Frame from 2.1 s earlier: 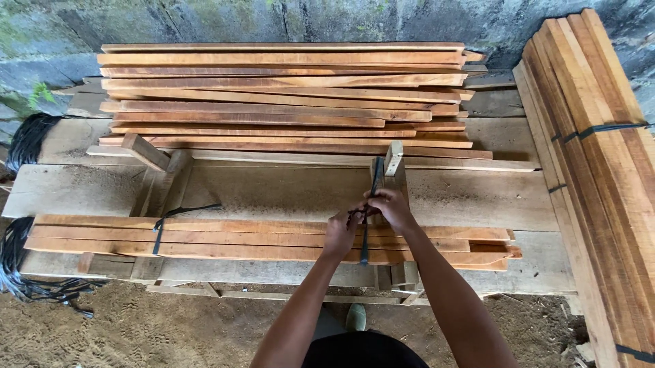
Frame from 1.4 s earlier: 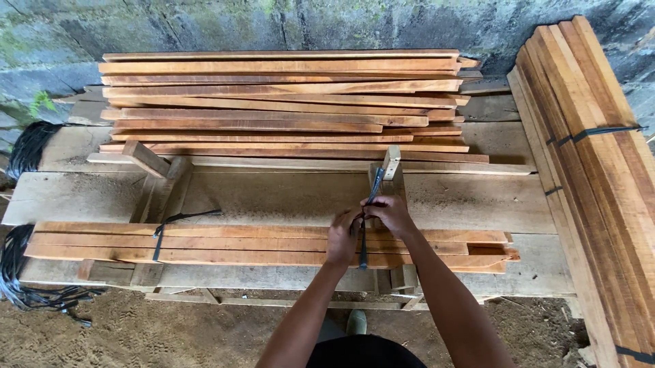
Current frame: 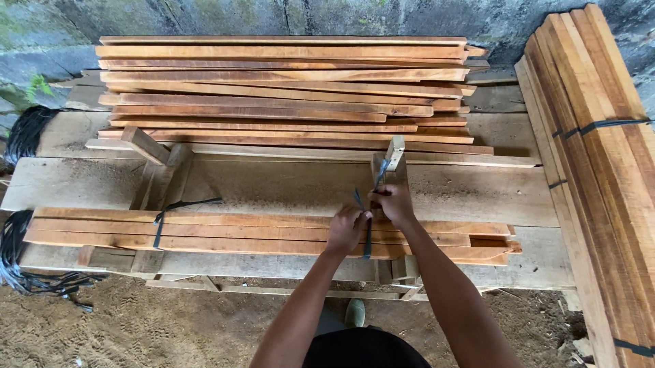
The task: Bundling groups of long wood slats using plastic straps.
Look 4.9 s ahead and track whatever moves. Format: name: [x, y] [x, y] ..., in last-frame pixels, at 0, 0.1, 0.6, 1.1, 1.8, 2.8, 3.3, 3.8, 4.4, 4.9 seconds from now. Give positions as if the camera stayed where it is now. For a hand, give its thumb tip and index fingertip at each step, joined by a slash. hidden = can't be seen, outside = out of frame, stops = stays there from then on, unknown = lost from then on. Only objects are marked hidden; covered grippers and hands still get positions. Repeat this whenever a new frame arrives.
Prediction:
black plastic strap: [368, 217] [369, 217] [366, 214] [370, 217] [372, 219] [363, 217] [370, 226] [372, 226] [383, 224] [383, 229]
left hand: [370, 211]/[363, 218] [372, 213]/[365, 221] [360, 208]/[357, 212] [366, 209]/[362, 214] [369, 202]/[378, 212] [359, 219]/[361, 237] [366, 227]/[367, 239] [356, 224]/[369, 233] [379, 216]/[386, 231] [376, 223]/[386, 231]
right hand: [371, 194]/[374, 194] [373, 193]/[376, 192] [368, 206]/[365, 207] [366, 206]/[376, 213] [381, 182]/[375, 191] [348, 179]/[355, 192] [343, 194]/[353, 203] [358, 183]/[366, 194] [390, 184]/[390, 195] [359, 202]/[367, 208]

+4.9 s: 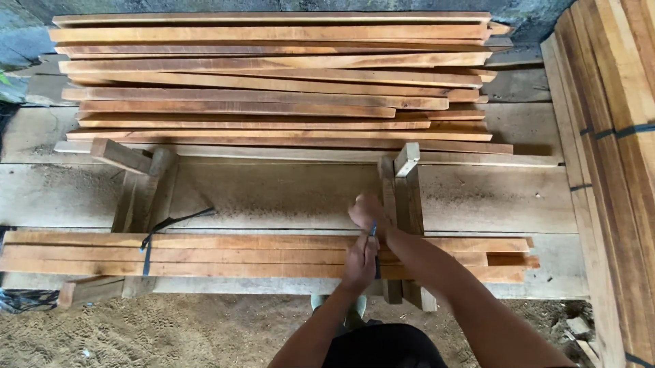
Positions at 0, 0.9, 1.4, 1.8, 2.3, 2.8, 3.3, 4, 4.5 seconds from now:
left hand: [367, 238]/[377, 245] [368, 238]/[375, 251] [362, 239]/[372, 249] [360, 236]/[368, 242] [356, 228]/[364, 243] [357, 232]/[368, 243] [359, 232]/[369, 243] [363, 237]/[375, 249] [359, 238]/[368, 247]
right hand: [349, 205]/[358, 210] [371, 191]/[376, 207] [351, 207]/[353, 212] [355, 206]/[360, 211] [362, 182]/[368, 193] [348, 205]/[351, 204] [344, 199]/[354, 206] [354, 200]/[361, 212] [353, 210]/[356, 216]

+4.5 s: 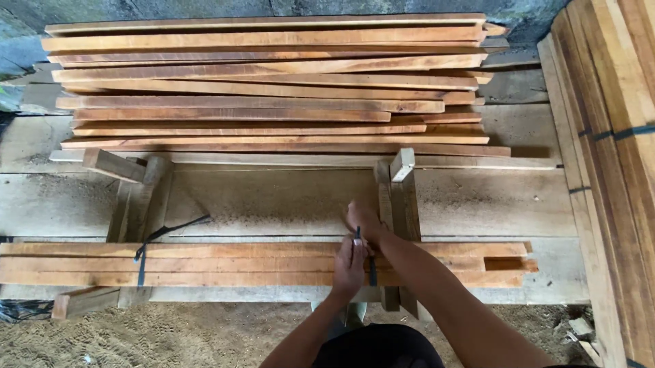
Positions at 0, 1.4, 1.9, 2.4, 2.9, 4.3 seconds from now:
black plastic strap: [366, 245] [375, 244] [376, 238] [378, 236] [382, 241] [376, 244]
left hand: [355, 240]/[364, 249] [356, 207]/[365, 219] [362, 233]/[358, 241] [370, 224]/[371, 238] [381, 230]/[380, 232] [376, 239]/[369, 233]
right hand: [351, 212]/[354, 218] [383, 253]/[380, 259] [382, 248]/[379, 243] [393, 242]/[389, 248] [405, 231]/[398, 240] [384, 240]/[378, 237]

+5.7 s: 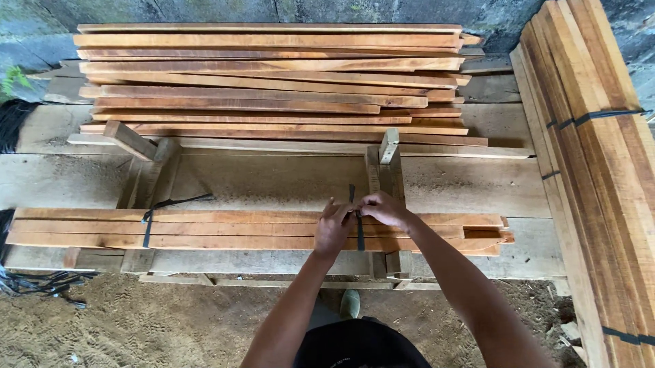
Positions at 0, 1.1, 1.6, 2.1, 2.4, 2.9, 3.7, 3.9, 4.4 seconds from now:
bundle of long wood slats: [261, 230] [261, 230] [261, 230] [261, 230] [261, 230] [261, 230] [246, 243] [236, 244] [213, 253]
left hand: [352, 214]/[353, 212] [358, 218]/[356, 215] [362, 222]/[357, 224] [364, 219]/[362, 220] [360, 221]/[360, 226] [357, 221]/[358, 225] [277, 221]/[273, 214] [246, 220]/[234, 208] [223, 256]/[210, 212]
right hand: [362, 212]/[362, 218] [362, 211]/[365, 212] [365, 204]/[367, 202] [365, 198]/[368, 199] [355, 192]/[360, 193] [359, 194]/[357, 190] [339, 210]/[349, 220] [320, 220]/[335, 212] [298, 235]/[312, 210]

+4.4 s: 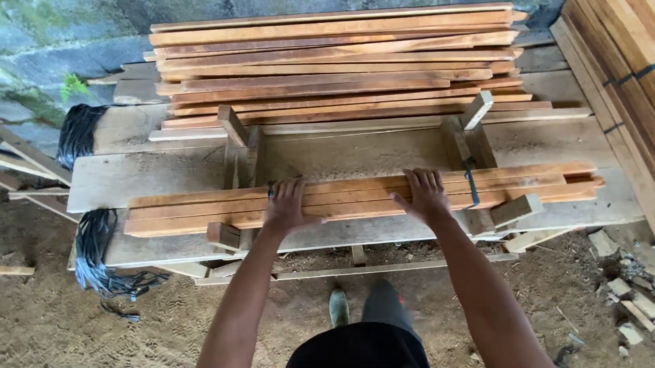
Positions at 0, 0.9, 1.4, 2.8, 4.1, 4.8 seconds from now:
bundle of long wood slats: [360, 198] [355, 177] [357, 164] [360, 165] [359, 165] [366, 163]
left hand: [325, 222]/[305, 181] [315, 196]/[299, 175] [311, 156]/[298, 166] [305, 192]/[295, 160] [307, 189]/[294, 159] [362, 184]/[357, 156]
right hand: [392, 196]/[405, 170] [390, 171]/[399, 166] [392, 144]/[403, 155] [413, 181]/[425, 150] [412, 182]/[424, 149] [402, 183]/[413, 151]

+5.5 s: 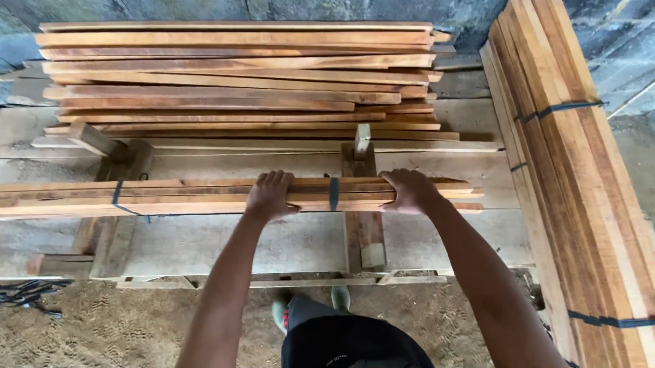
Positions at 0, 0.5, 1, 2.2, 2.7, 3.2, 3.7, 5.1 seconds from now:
bundle of long wood slats: [225, 196] [227, 197] [226, 198] [229, 198] [237, 200] [244, 206] [256, 204] [253, 208]
left hand: [296, 214]/[290, 180] [322, 212]/[314, 182] [324, 212]/[327, 179] [326, 211]/[327, 178] [323, 212]/[329, 180] [208, 220]/[203, 185] [223, 221]/[215, 185] [203, 221]/[206, 189]
right hand: [384, 213]/[382, 179] [388, 210]/[390, 182] [408, 205]/[391, 174] [368, 215]/[378, 182] [328, 215]/[339, 184] [314, 220]/[330, 185] [267, 222]/[282, 191] [245, 225]/[265, 196]

